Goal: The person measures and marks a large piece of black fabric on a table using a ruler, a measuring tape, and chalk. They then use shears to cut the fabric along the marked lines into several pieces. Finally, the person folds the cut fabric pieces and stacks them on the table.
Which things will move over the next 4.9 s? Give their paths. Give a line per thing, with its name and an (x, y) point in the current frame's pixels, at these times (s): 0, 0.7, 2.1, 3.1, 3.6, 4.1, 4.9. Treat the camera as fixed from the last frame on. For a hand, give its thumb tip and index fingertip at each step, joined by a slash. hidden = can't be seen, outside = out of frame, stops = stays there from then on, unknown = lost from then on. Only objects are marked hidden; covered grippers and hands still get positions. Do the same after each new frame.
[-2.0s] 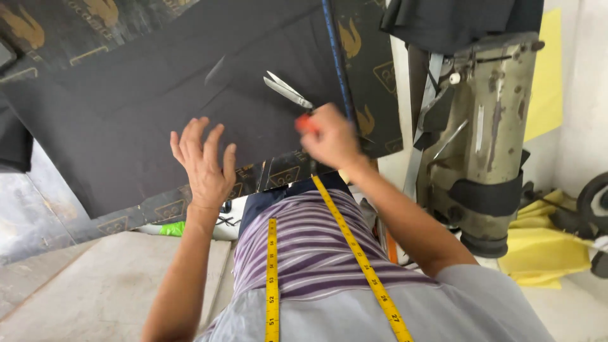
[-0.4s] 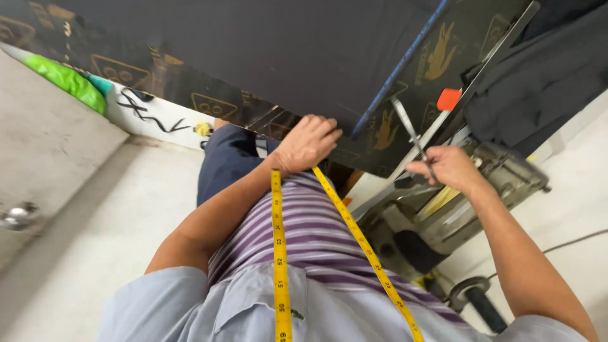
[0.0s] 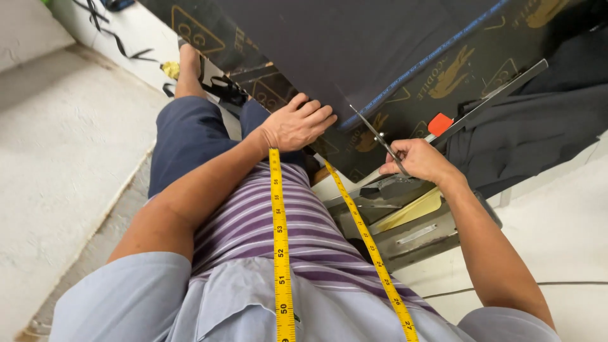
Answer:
metal shears: (380, 140) (383, 137) (354, 111) (350, 107) (335, 89) (318, 70) (292, 32)
left hand: (325, 129)/(333, 116) (322, 133)/(338, 118) (321, 132)/(338, 121) (332, 133)/(349, 115) (336, 130)/(349, 108) stops
right hand: (381, 174)/(388, 165) (383, 166)/(397, 165) (348, 147)/(368, 147) (341, 144)/(368, 150) (329, 125)/(349, 127) (328, 111)/(335, 112) (286, 73)/(317, 79)

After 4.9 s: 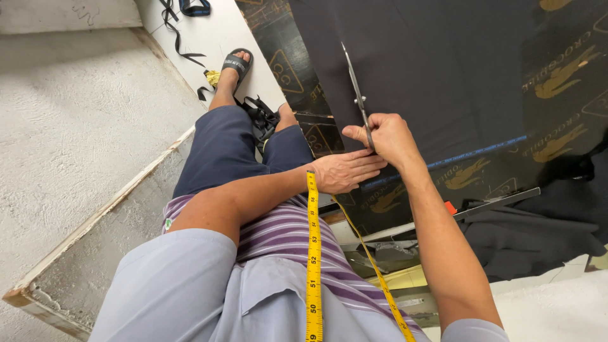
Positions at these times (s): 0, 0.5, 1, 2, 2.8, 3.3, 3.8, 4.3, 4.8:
metal shears: (360, 101) (358, 93) (350, 72) (337, 26) outside outside outside outside outside
left hand: (361, 185)/(382, 171) (361, 150)/(374, 132) (358, 145)/(375, 129) (348, 118)/(367, 101) (340, 106)/(365, 89) (340, 113)/(362, 91) (334, 67)/(356, 43) (330, 57)/(346, 16) (325, 54)/(341, 18)
right hand: (347, 130)/(368, 142) (350, 128)/(361, 133) (340, 103)/(358, 109) (317, 49)/(339, 66) (301, 6)/(326, 26) outside outside outside outside

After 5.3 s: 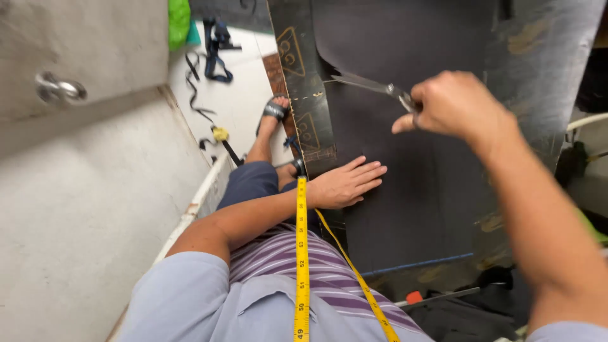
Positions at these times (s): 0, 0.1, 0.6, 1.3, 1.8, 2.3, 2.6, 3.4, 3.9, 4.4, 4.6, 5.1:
large black fabric: (404, 105) (404, 105) (404, 105) (404, 105) (404, 105) (404, 105) (392, 123) (376, 103) (377, 110) (387, 106) (387, 108) (386, 112)
metal shears: (392, 91) (413, 123) (412, 216) (383, 289) stops
long black fabric strip: hidden hidden (348, 174) (366, 246) (366, 234) (439, 324) (473, 334) hidden hidden hidden hidden hidden
left hand: (362, 194)/(379, 178) (362, 171)/(373, 155) (343, 88)/(336, 86) (352, 253)/(374, 252) (359, 194)/(365, 185) (418, 310)/(446, 311) (407, 143)/(432, 125) (356, 81)/(378, 73) (355, 40)/(355, 43) (386, 30)/(391, 16) (398, 18)/(390, 3) (396, 13)/outside
right hand: (396, 131)/(427, 116) (404, 166)/(432, 166) (403, 244)/(416, 248) (349, 273)/(349, 275) (355, 255)/(354, 254) (438, 325)/(424, 321) (442, 293)/(455, 302) (380, 277)/(391, 276) (367, 262)/(368, 262) (383, 258)/(374, 259) (389, 259)/(377, 262) (406, 266)/(401, 272)

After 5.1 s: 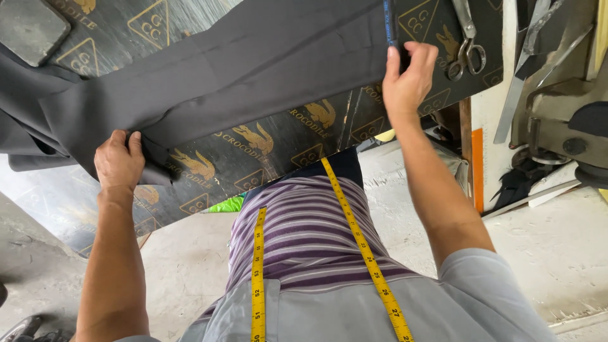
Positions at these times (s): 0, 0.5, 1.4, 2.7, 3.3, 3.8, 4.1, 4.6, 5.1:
orange tailor's chalk: outside outside outside (409, 79) (383, 82) (316, 75) (316, 86) (514, 20) (509, 24)
yellow measuring tape: (364, 249) (364, 249) (351, 193) (431, 136) (334, 170) (320, 170) (325, 173) (357, 194) (532, 129)
left hand: (135, 134)/(128, 144) (135, 134)/(129, 142) (310, 68)/(322, 61) (369, 66)/(363, 70) (301, 85)/(294, 87) (297, 80)/(291, 83) (299, 80)/(291, 84) (288, 193)/(275, 187) (271, 91)/(260, 79)
right hand: (389, 52)/(402, 53) (341, 92)/(353, 56) (346, 196)/(348, 209) (400, 72)/(407, 68) (376, 80)/(381, 80) (311, 77)/(325, 91) (316, 97)/(323, 108) (501, 20)/(511, 36) (402, 56)/(406, 37)

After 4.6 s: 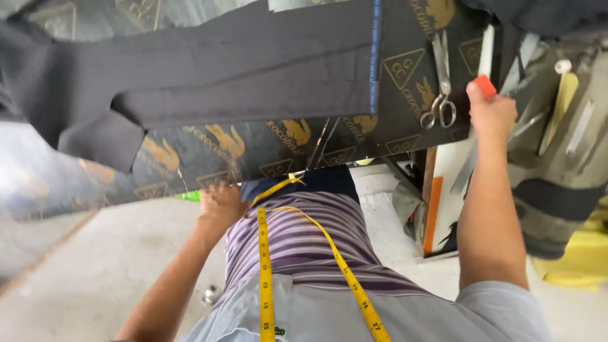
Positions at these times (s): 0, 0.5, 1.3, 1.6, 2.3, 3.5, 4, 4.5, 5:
large black fabric: (209, 76) (218, 71) (208, 65) (226, 88) stops
metal shears: (444, 87) (444, 87) (444, 87) (446, 86) (463, 98) (428, 60) (394, 60) (372, 63) (354, 60)
yellow measuring tape: (309, 219) (420, 214) stops
left hand: (249, 200)/(238, 191) (249, 100)/(240, 87) (232, 80)/(226, 83) (243, 84)/(231, 68) (336, 102)/(306, 100) (364, 104)/(302, 103) stops
right hand: (474, 84)/(479, 100) (379, 97)/(385, 81) (372, 71)/(378, 72) (433, 105)/(445, 95) (456, 127)/(463, 112) (437, 93)/(442, 82) (401, 100)/(412, 85) (380, 103)/(391, 88) (364, 102)/(367, 80)

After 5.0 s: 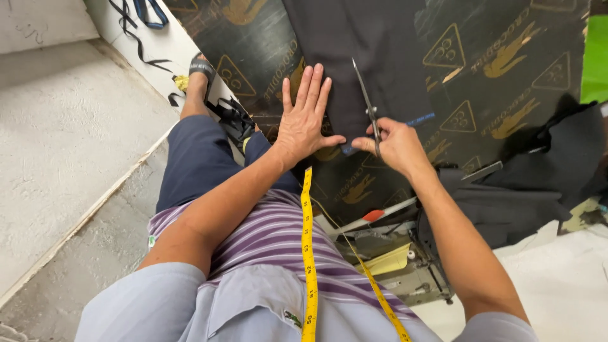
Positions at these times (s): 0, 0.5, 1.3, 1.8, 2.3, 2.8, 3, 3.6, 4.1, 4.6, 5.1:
metal shears: (371, 111) (383, 129) (296, 95) (303, 90) (315, 82) (319, 79) (283, 128) (292, 193) (300, 193) (310, 194) (315, 194)
left hand: (343, 140)/(331, 77) (328, 106)/(327, 74) (323, 25)/(347, 97) (325, 23)/(348, 96) (322, 22)/(348, 95) (321, 19)/(347, 96) (307, 47)/(344, 105) (299, 153)/(319, 165) (299, 151)/(321, 163) (297, 150)/(320, 164) (311, 161)/(329, 169)
right hand: (353, 144)/(369, 136) (359, 158)/(373, 163) (262, 85)/(258, 93) (268, 76)/(263, 92) (278, 68)/(271, 86) (277, 68)/(271, 91) (250, 122)/(238, 134) (266, 187)/(263, 183) (269, 185)/(266, 197) (280, 183)/(277, 198) (289, 187)/(286, 193)

